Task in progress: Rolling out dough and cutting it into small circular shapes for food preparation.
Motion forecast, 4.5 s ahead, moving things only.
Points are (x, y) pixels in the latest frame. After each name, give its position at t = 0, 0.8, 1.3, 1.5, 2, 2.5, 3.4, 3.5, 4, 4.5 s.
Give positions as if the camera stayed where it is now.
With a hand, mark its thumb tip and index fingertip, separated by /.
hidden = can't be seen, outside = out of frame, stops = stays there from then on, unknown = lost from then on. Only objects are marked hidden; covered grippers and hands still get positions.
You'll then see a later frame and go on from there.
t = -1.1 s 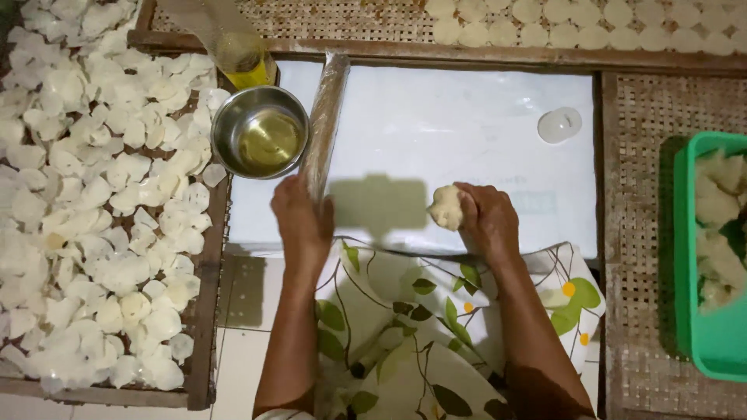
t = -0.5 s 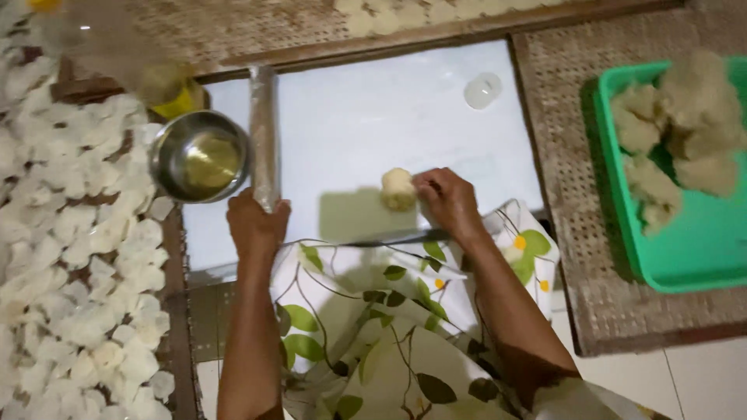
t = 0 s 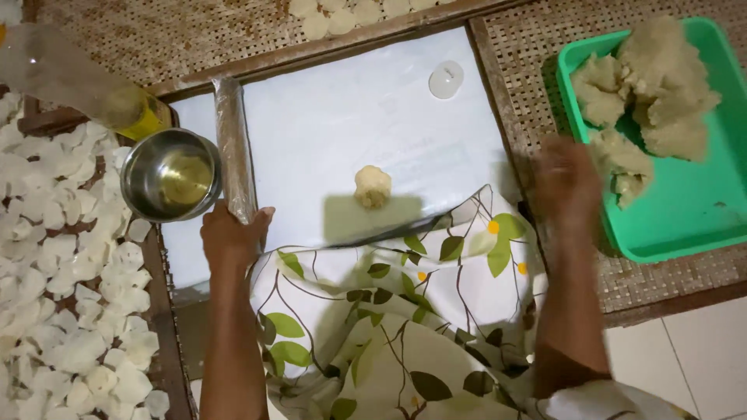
pale dough ball: (372, 187) (372, 187) (371, 173) (354, 158) (364, 180) (373, 190) (373, 195) (371, 199) (366, 222) (366, 222)
plastic-wrapped wooden rolling pin: (235, 152) (239, 170) (239, 170) (239, 170) (239, 170) (239, 170) (239, 170) (239, 170) (240, 190) (235, 175)
left hand: (272, 214)/(235, 210) (385, 205)/(347, 173) (374, 184)/(366, 160) (363, 174)/(345, 144) (381, 200)/(357, 166) (381, 201)/(375, 174) (381, 205)/(361, 169) (375, 210)/(351, 160) (261, 255)/(238, 242) (250, 238)/(220, 211)
right hand: (557, 146)/(554, 146) (660, 210)/(643, 192) unknown

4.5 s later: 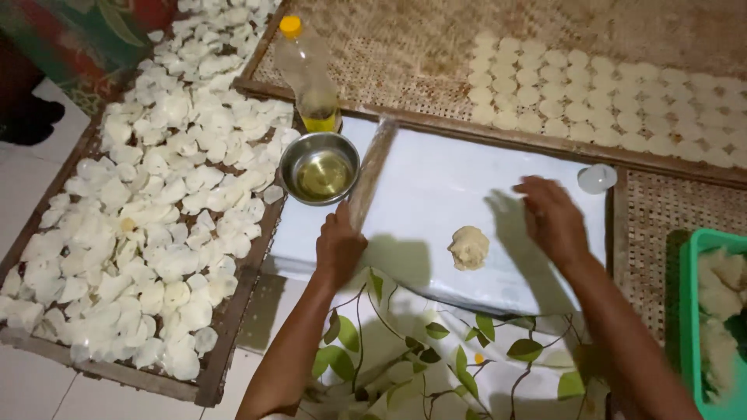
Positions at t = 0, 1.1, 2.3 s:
plastic-wrapped wooden rolling pin: (368, 181) (513, 244) (474, 254)
left hand: (354, 235)/(343, 204) (482, 258)/(471, 231) (440, 251)/(445, 231)
right hand: (529, 203)/(515, 191) (548, 255)/(566, 235) (494, 256)/(497, 259)

